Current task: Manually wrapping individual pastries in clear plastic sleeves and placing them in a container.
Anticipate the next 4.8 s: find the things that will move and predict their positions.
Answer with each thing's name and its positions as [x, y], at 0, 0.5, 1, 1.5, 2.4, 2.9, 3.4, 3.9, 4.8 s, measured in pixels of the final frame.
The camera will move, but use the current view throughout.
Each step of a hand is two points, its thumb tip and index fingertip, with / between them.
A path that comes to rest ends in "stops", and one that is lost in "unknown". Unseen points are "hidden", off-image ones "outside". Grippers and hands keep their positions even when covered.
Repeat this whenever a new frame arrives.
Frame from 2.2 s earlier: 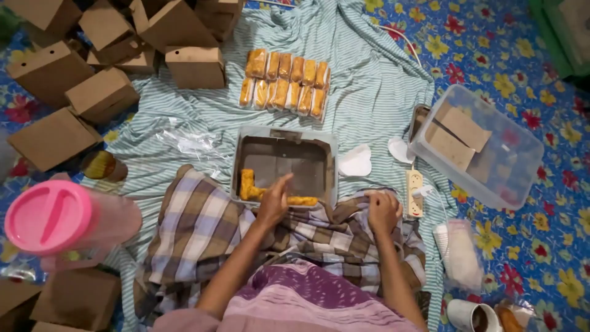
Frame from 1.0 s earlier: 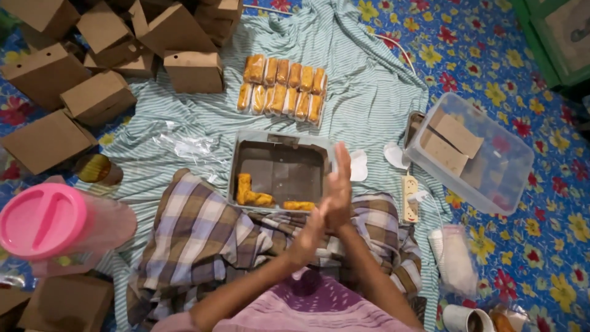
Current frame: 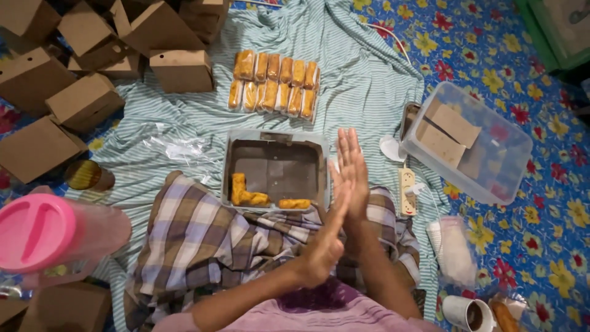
white oval paper liner: [350, 160] [350, 160] [350, 160] [350, 160] [350, 160] [351, 159] [370, 151] [326, 165] [284, 182]
left hand: [337, 240]/[346, 187] [297, 180]/[314, 141] [351, 241]/[348, 188] [287, 188]/[286, 177] [284, 198]/[286, 194] [285, 197]/[286, 195] [285, 197]/[285, 195] [282, 190]/[284, 186] [281, 188]/[279, 180]
right hand: [358, 163]/[352, 133] [300, 256]/[310, 192] [361, 161]/[336, 139] [324, 203]/[310, 192] [360, 173]/[364, 173] [361, 174]/[364, 174] [375, 172]/[378, 173] [349, 181]/[351, 180] [303, 186]/[311, 176]

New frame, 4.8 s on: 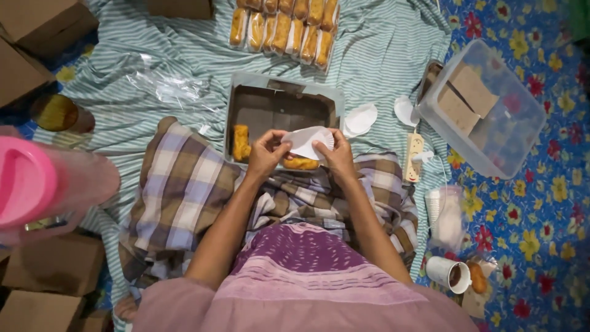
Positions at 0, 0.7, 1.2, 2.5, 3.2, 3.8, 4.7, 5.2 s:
white oval paper liner: [308, 142] [298, 129] [292, 135] [295, 128] [290, 122] [299, 122] [331, 155] [328, 155]
left hand: [290, 144]/[288, 134] [273, 130]/[273, 128] [274, 125]/[272, 123] [287, 145]/[286, 141] [278, 128]/[270, 113] [297, 137]/[289, 127] [321, 160]/[325, 154] [318, 158]/[322, 152]
right hand: [314, 143]/[323, 132] [327, 137]/[328, 134] [318, 176]/[317, 168] [312, 135]/[318, 119] [308, 126]/[312, 123] [309, 141]/[313, 137] [329, 139]/[326, 133] [328, 142]/[325, 133]

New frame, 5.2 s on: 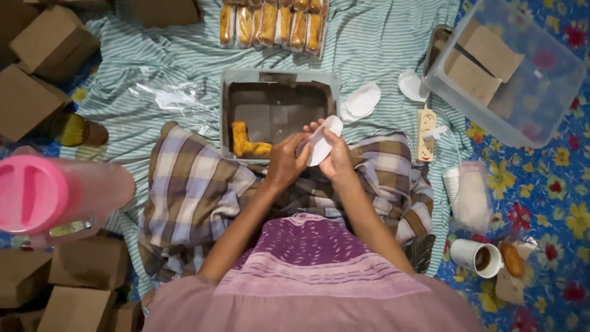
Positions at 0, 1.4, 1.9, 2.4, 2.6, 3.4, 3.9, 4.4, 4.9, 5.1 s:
white oval paper liner: [324, 140] [300, 120] stops
golden fried pastry roll: [301, 153] [301, 153] [301, 153] [302, 155] [302, 155] [301, 146] [303, 145] [302, 137] [302, 118] [303, 118]
left hand: [309, 145]/[312, 138] [281, 124]/[280, 117] [287, 154]/[283, 146] [289, 154]/[286, 148] [291, 155]/[287, 148] [293, 154]/[287, 149] [296, 154]/[289, 148] [297, 150]/[289, 143] [295, 127]/[290, 124] [295, 128]/[291, 124]
right hand: [324, 127]/[320, 118] [312, 140]/[310, 130] [317, 145]/[316, 140] [315, 149]/[320, 145] [315, 150]/[319, 145] [314, 133]/[311, 130] [315, 132]/[309, 131] [315, 125]/[308, 124] [315, 111]/[310, 107] [315, 112]/[310, 109]

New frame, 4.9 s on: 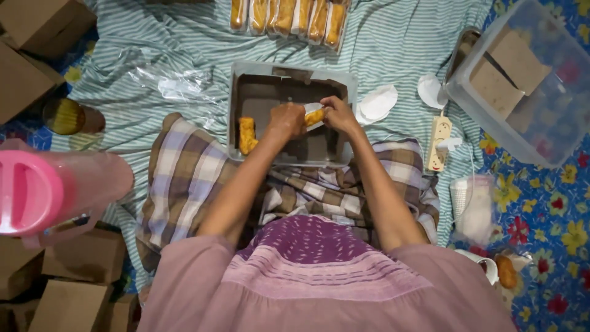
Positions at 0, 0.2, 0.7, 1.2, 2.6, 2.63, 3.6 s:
left hand: [305, 127]/[300, 122] [304, 127]/[300, 122] [304, 125]/[299, 120] [297, 125]/[293, 114] [290, 127]/[290, 115] [290, 127]/[289, 115] [338, 152]/[355, 142]
right hand: [326, 109]/[320, 103] [325, 110]/[320, 105] [328, 113]/[322, 106] [327, 118]/[325, 107] [326, 118]/[326, 111] [326, 118]/[327, 111] [364, 119]/[362, 96]

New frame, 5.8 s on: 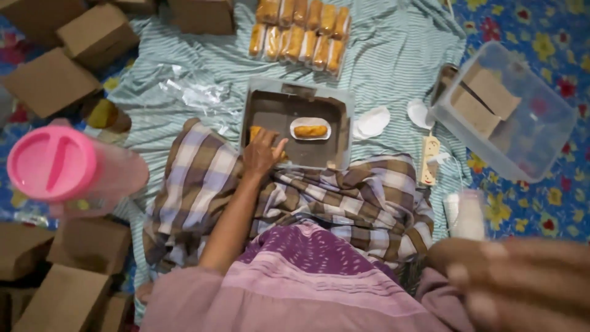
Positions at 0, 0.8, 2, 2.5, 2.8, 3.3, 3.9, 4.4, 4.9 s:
clear plastic sleeve: [196, 94] [196, 94] [189, 88] [279, 124] [302, 141] [345, 127] [337, 127] [313, 144] [324, 178]
spare clear plastic sleeves: [196, 94] [196, 94] [188, 88] [270, 116] [297, 140] [221, 110] [191, 92] [204, 97] [204, 97]
left hand: [285, 140]/[277, 137] [274, 133]/[272, 130] [194, 110]/[191, 115] [260, 150]/[257, 154] [283, 167]/[276, 171] [221, 132]/[218, 133] [217, 121]/[213, 115] [316, 148]/[316, 142] [327, 170]/[333, 166]
right hand: [445, 312]/[440, 287] [351, 170]/[357, 155] [352, 167]/[355, 162] [325, 150]/[320, 139] [325, 158]/[322, 157] [348, 155]/[345, 157] [341, 154]/[338, 156] [333, 165]/[327, 158] [350, 157]/[347, 148]

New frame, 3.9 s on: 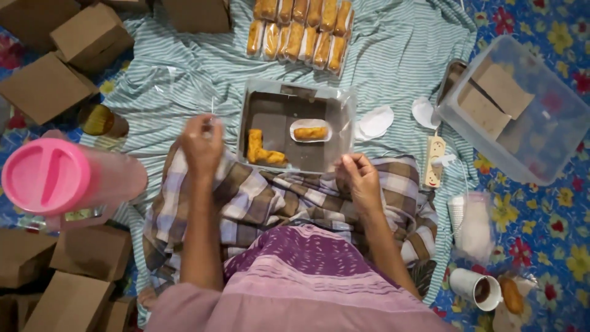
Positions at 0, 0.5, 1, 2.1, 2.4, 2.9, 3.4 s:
clear plastic sleeve: [342, 129] [317, 147] [328, 183] [325, 175] [324, 168] [324, 157] [324, 160]
spare clear plastic sleeves: [192, 95] [205, 100] stops
left hand: [219, 124]/[215, 118] [321, 153]/[320, 146] [331, 177]/[338, 172] [318, 158]/[318, 154] [315, 152]/[315, 152] [317, 147]/[318, 147] [307, 142]/[314, 137]
right hand: [346, 157]/[343, 159] [338, 168]/[333, 161] [356, 162]/[353, 152] [343, 166]/[343, 158] [342, 160]/[342, 159] [342, 164]/[342, 152] [342, 167]/[343, 164]

